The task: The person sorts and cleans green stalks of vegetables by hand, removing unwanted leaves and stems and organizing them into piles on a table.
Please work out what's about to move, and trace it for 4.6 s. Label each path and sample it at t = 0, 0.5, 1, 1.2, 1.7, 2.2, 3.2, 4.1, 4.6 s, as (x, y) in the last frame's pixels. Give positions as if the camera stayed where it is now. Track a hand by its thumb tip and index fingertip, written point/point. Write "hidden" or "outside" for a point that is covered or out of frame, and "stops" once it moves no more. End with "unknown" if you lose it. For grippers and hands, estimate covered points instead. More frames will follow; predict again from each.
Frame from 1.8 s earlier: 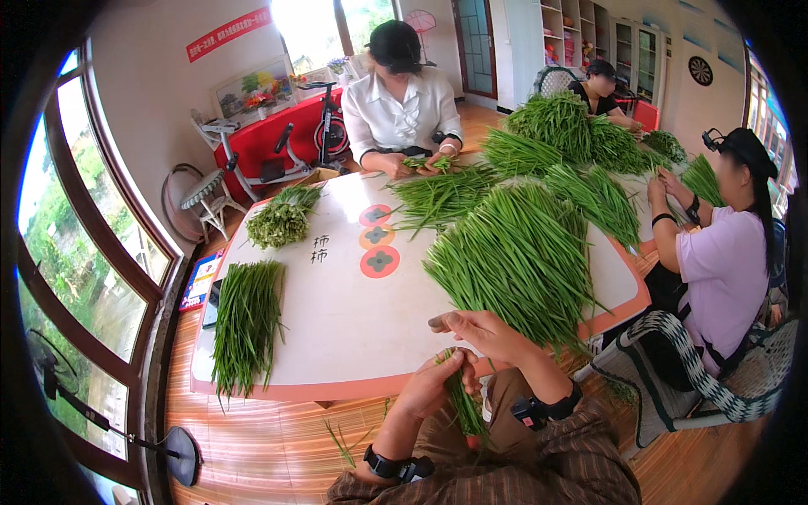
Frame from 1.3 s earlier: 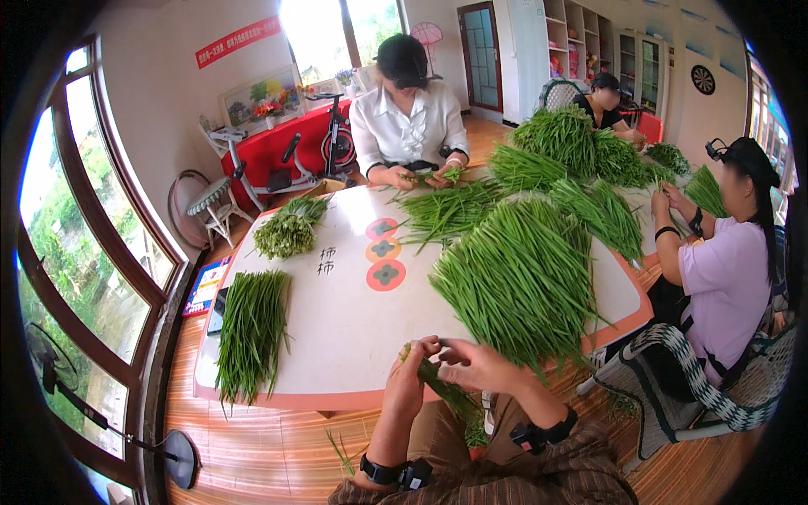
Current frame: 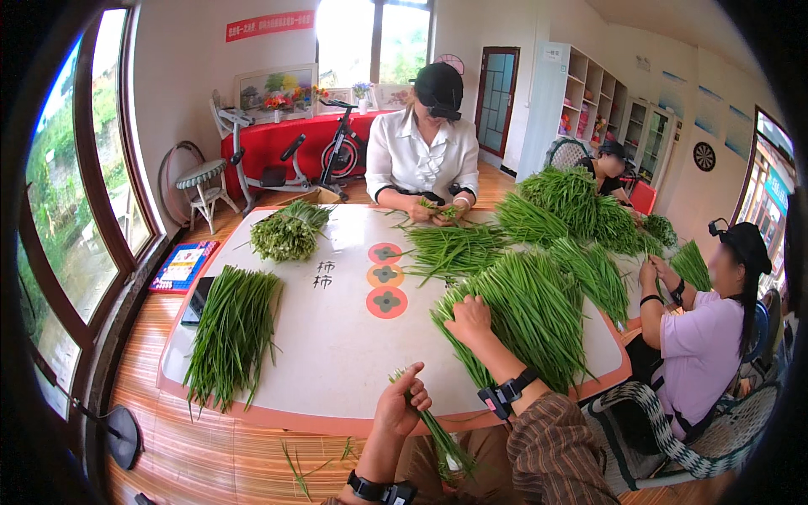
bunch of green stalks: (432, 423) (431, 417) (435, 433) (440, 432) (437, 417) (432, 418) (426, 443) (427, 416) (427, 413)
single green stalk: hidden (486, 324) (522, 293) (539, 295) (446, 376) (447, 394) hidden hidden hidden
single green stalk: hidden hidden hidden hidden hidden hidden hidden (456, 363) (449, 386)
left hand: (407, 368)/(418, 367) (406, 369)/(419, 368) (411, 373)/(424, 371) (421, 372)/(432, 367) (427, 365)/(433, 359) (416, 364)/(428, 362) (404, 375)/(419, 378) (412, 354)/(416, 345) (414, 353)/(422, 352)
right hand: (451, 319)/(458, 312) (485, 295)/(481, 301) (542, 258)/(533, 262) (544, 270)/(535, 275) (440, 374)/(439, 374) (440, 383)/(435, 386) (441, 334)/(445, 332) (440, 345)/(439, 349) (430, 365)/(427, 364)

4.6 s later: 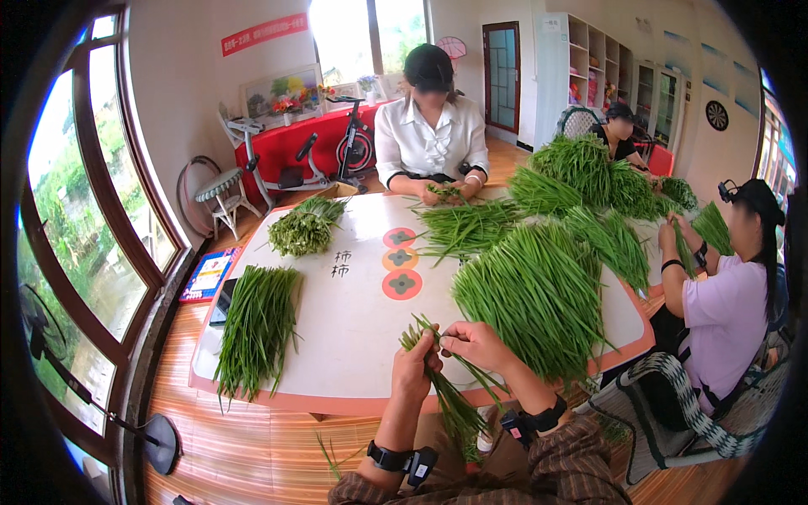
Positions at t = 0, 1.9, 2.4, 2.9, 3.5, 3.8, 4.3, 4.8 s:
bunch of green stalks: (443, 389) (441, 387) (442, 390) (444, 390) (441, 391) (436, 395) (392, 381) (437, 409)
left hand: (428, 330)/(437, 328) (424, 327)/(431, 328) (431, 331)/(436, 334) (439, 334)/(442, 338) (430, 331)/(434, 336) (437, 336)/(443, 332) (350, 328)/(359, 332) (419, 348)/(430, 354)
right hand: (444, 340)/(442, 340) (451, 344)/(447, 350) (451, 345)/(447, 347) (453, 345)/(449, 345) (449, 347)/(443, 351) (452, 349)/(448, 357) (461, 349)/(464, 358) (458, 300)/(465, 295)

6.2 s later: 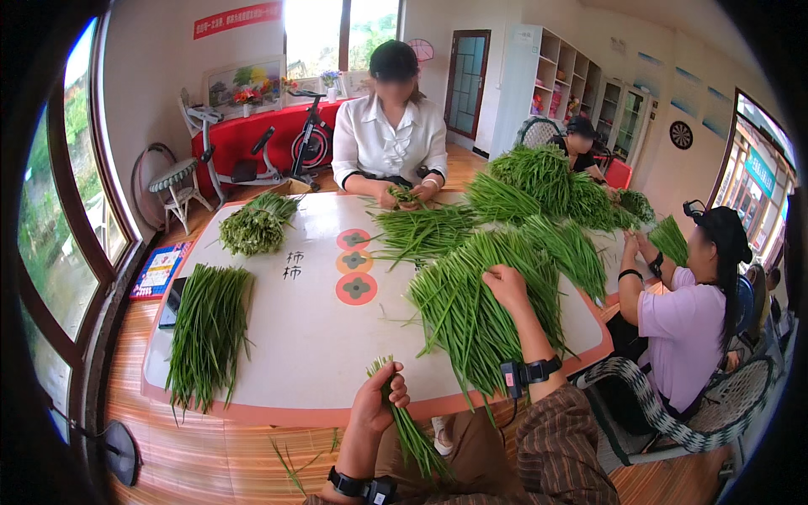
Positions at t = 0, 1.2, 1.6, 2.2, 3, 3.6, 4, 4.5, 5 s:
bunch of green stalks: hidden (409, 413) (405, 409) (400, 407) (394, 417) (390, 420) (384, 421) (403, 420) (409, 419)
single green stalk: hidden (455, 362) (420, 369) (421, 389) hidden hidden hidden hidden hidden
right hand: (485, 271)/(488, 270) (450, 322)/(448, 333) (411, 359)/(405, 367) (405, 371)/(399, 375) (426, 365)/(423, 359) (432, 370)/(428, 368) (452, 358)/(456, 350) (444, 363)/(437, 348) (438, 305)/(438, 299)

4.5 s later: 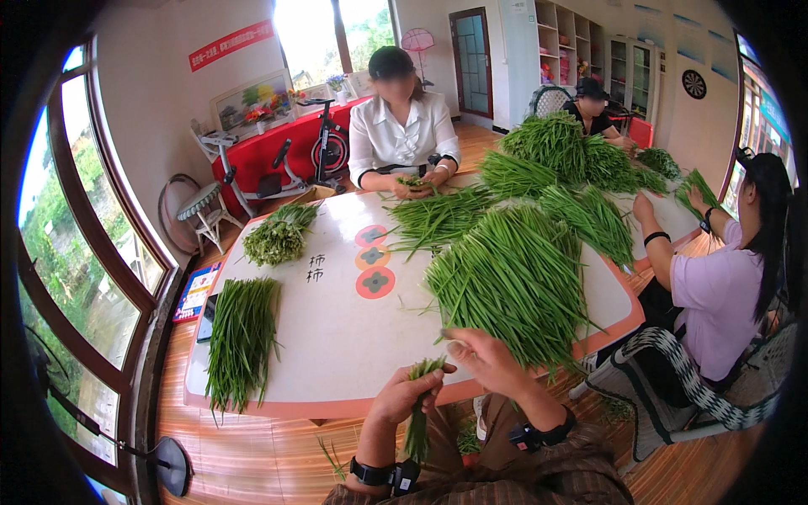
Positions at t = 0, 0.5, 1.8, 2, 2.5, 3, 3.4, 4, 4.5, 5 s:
bunch of green stalks: (419, 407) (426, 405) (414, 398) (414, 400) (415, 399) (404, 396) (413, 405) (420, 396) (417, 401) (417, 408)
thin leaf strip: hidden hidden (414, 348) (415, 347) (421, 376) (410, 372) hidden hidden hidden hidden
left hand: (439, 372)/(449, 373) (430, 361)/(441, 363) (378, 345)/(386, 342) (376, 345)/(385, 341) (388, 347)/(400, 350) (364, 344)/(375, 347) (383, 350)/(393, 348) (397, 342)/(403, 337) (416, 354)/(423, 357) (422, 362)/(428, 367)
right hand: (452, 347)/(448, 333) (452, 290)/(453, 284) (441, 348)/(440, 341) (445, 353)/(446, 344) (444, 388)/(449, 383) (446, 376)/(449, 370) (437, 312)/(439, 308) (424, 358)/(430, 352) (424, 351)/(423, 345) (451, 380)/(452, 372)

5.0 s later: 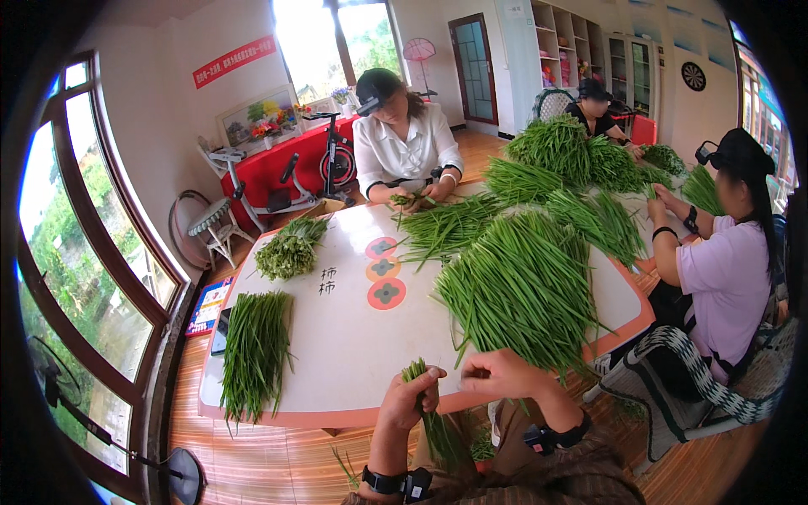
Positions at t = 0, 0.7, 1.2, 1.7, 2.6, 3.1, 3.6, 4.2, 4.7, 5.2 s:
bunch of green stalks: (431, 414) (433, 417) (431, 416) (432, 415) (457, 438) (266, 342) hidden hidden hidden hidden
left hand: (434, 369)/(440, 374) (446, 374)/(451, 381) (446, 372)/(445, 384) (432, 368)/(438, 374) (467, 384)/(474, 393) (274, 300)/(275, 308) (297, 295)/(295, 293) (304, 299)/(291, 278) (293, 314)/(279, 288) (365, 324)/(362, 310)
right hand: (463, 386)/(464, 378) (448, 366)/(453, 364) (454, 369)/(460, 364) (472, 387)/(476, 383) (453, 368)/(444, 368) (452, 386)/(454, 381) (451, 393)/(454, 390) (455, 390)/(458, 387) (449, 391)/(452, 387) (445, 390)/(447, 385)

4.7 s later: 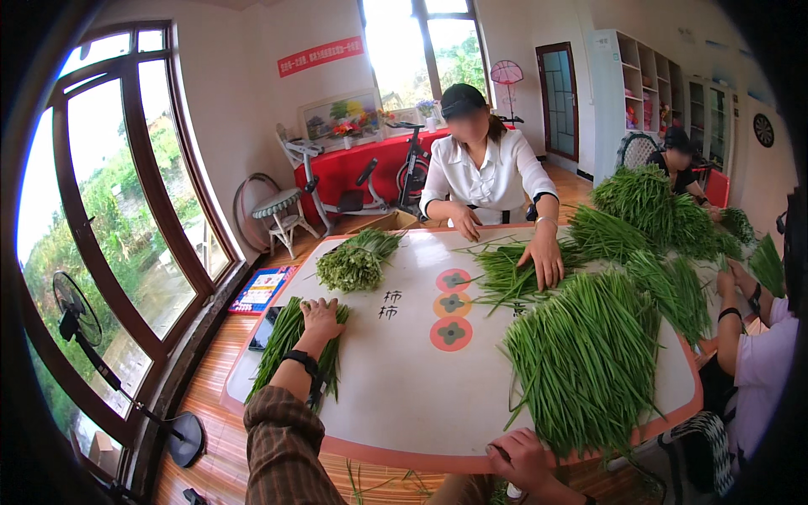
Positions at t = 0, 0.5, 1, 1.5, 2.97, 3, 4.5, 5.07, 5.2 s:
single green stalk: hidden hidden (504, 392) (494, 394) (472, 426) (474, 425) (452, 444) stops
left hand: (343, 329)/(334, 300) (420, 362)/(419, 345) (520, 377)/(506, 377) (484, 381)/(484, 387) (421, 408)/(442, 404) (419, 408)/(439, 403) (458, 428)/(476, 428) stops
right hand: (490, 451)/(494, 447) (486, 449)/(489, 443) (482, 446)/(486, 443) (495, 442)/(498, 438) (518, 427)/(515, 431) (520, 427)/(516, 430) (565, 309)/(564, 319) (582, 300)/(571, 312) (593, 291)/(579, 304)

